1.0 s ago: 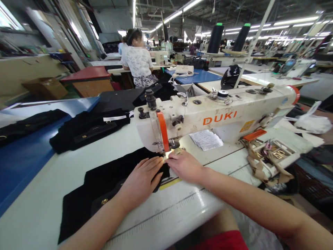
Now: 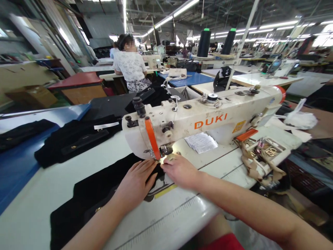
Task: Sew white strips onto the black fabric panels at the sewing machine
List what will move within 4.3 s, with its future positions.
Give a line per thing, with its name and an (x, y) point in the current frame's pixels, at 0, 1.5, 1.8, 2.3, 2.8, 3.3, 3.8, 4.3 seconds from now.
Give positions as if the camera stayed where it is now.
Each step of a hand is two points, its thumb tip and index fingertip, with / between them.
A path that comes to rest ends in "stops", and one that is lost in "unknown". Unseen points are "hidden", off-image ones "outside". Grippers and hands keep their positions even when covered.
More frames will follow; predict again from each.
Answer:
black fabric panel with gold rings: (103, 201) (70, 141) (74, 142) stops
black fabric panel with gold rings: hidden hidden hidden hidden hidden (81, 229) (87, 224) (101, 209)
left hand: (157, 176)/(159, 163) (98, 173)/(99, 161) outside unknown
right hand: (164, 170)/(164, 171) (166, 176)/(163, 179) (166, 181)/(160, 184) (166, 184)/(160, 184) (166, 184)/(160, 184) (166, 179)/(163, 183) (185, 164)/(178, 163) (208, 150)/(208, 152)

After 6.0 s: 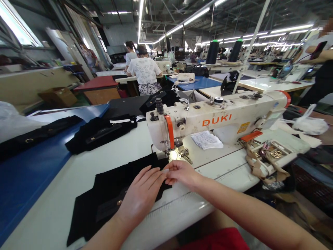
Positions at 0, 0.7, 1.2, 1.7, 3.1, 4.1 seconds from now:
black fabric panel with gold rings: (120, 196) (120, 196) (120, 196) (120, 196) (122, 195) (125, 184)
white label strip: (160, 175) (157, 168) (157, 169) (157, 170) (156, 170) (157, 160)
left hand: (159, 183)/(167, 177) (160, 173)/(165, 172) (160, 173)/(166, 172) (161, 174)/(167, 172) (163, 178)/(168, 171) (168, 168)/(171, 160)
right hand: (159, 175)/(163, 172) (173, 192)/(169, 190) (172, 190)/(170, 189) (173, 189)/(170, 188) (172, 172)/(171, 173) (173, 162)/(173, 163)

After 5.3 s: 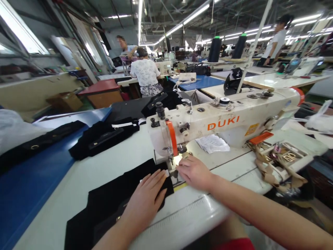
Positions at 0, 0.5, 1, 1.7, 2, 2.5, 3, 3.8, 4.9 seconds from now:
black fabric panel with gold rings: (120, 205) hidden hidden (103, 137) stops
black fabric panel with gold rings: hidden hidden hidden outside hidden (124, 199) (122, 197) (119, 205) (119, 205)
white label strip: hidden hidden hidden hidden hidden hidden hidden (196, 162) (164, 189)
right hand: (178, 170)/(178, 173) (178, 180)/(175, 184) (178, 177)/(176, 182) (179, 186)/(174, 188) (179, 186)/(174, 187) (179, 181)/(177, 185) (218, 149)/(215, 149) (205, 163)/(201, 163) (163, 186)/(165, 183)

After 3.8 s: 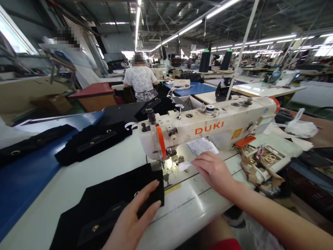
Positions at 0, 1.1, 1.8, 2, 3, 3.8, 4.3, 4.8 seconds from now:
black fabric panel with gold rings: (109, 210) (109, 210) (109, 210) (109, 210) (109, 210) (108, 212) (117, 201) (118, 199)
white label strip: (186, 166) (155, 193) (140, 181) (141, 180) (148, 181) (148, 182) (152, 173) (152, 171)
left hand: (156, 200)/(156, 183) (146, 207)/(155, 193) (146, 184)/(152, 183) (148, 183)/(154, 182) (153, 186)/(161, 183) (159, 192)/(161, 182) (163, 180)/(164, 172) (164, 180)/(166, 171)
right hand: (194, 167)/(190, 167) (153, 190)/(156, 188) (162, 209)/(158, 201) (163, 206)/(160, 201) (164, 205)/(159, 200) (165, 183)/(164, 183) (168, 173)/(169, 174) (168, 173)/(168, 173)

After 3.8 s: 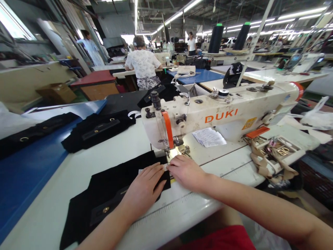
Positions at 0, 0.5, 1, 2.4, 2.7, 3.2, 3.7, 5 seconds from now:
black fabric panel with gold rings: (116, 197) (123, 186) (124, 185) (107, 208) (36, 163) (93, 131) stops
black fabric panel with gold rings: hidden hidden hidden hidden hidden hidden outside (114, 207)
white label strip: (153, 169) (157, 161) (156, 160) (145, 179) (128, 148) (111, 116) stops
left hand: (164, 180)/(167, 170) (169, 169)/(169, 160) (169, 168)/(171, 159) (119, 240)/(124, 203) (30, 163)/(36, 154) (97, 150)/(94, 142) outside (139, 184)/(140, 183)
right hand: (170, 172)/(170, 172) (173, 161)/(174, 163) (173, 162)/(173, 162) (175, 171)/(173, 173) (174, 172)/(172, 176) (174, 169)/(175, 174) (175, 175)/(170, 179) (181, 172)/(176, 175)

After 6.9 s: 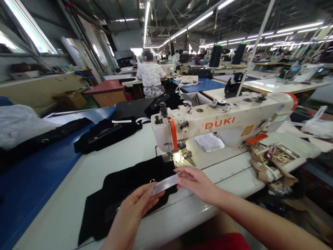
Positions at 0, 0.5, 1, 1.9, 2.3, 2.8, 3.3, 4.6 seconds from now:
black fabric panel with gold rings: (126, 196) (126, 196) (126, 196) (126, 196) (126, 196) (126, 196) (129, 191) (133, 181)
white label strip: (164, 184) (157, 182) (166, 176) (159, 169) (159, 169) (160, 169) (160, 171) (162, 162)
left hand: (157, 186)/(159, 184) (142, 184)/(141, 172) (163, 181)/(169, 179) (165, 173)/(170, 172) (165, 174)/(171, 173) (166, 174)/(171, 172) (167, 178)/(171, 172) (172, 171)/(174, 162)
right hand: (176, 180)/(173, 173) (167, 175)/(172, 179) unknown

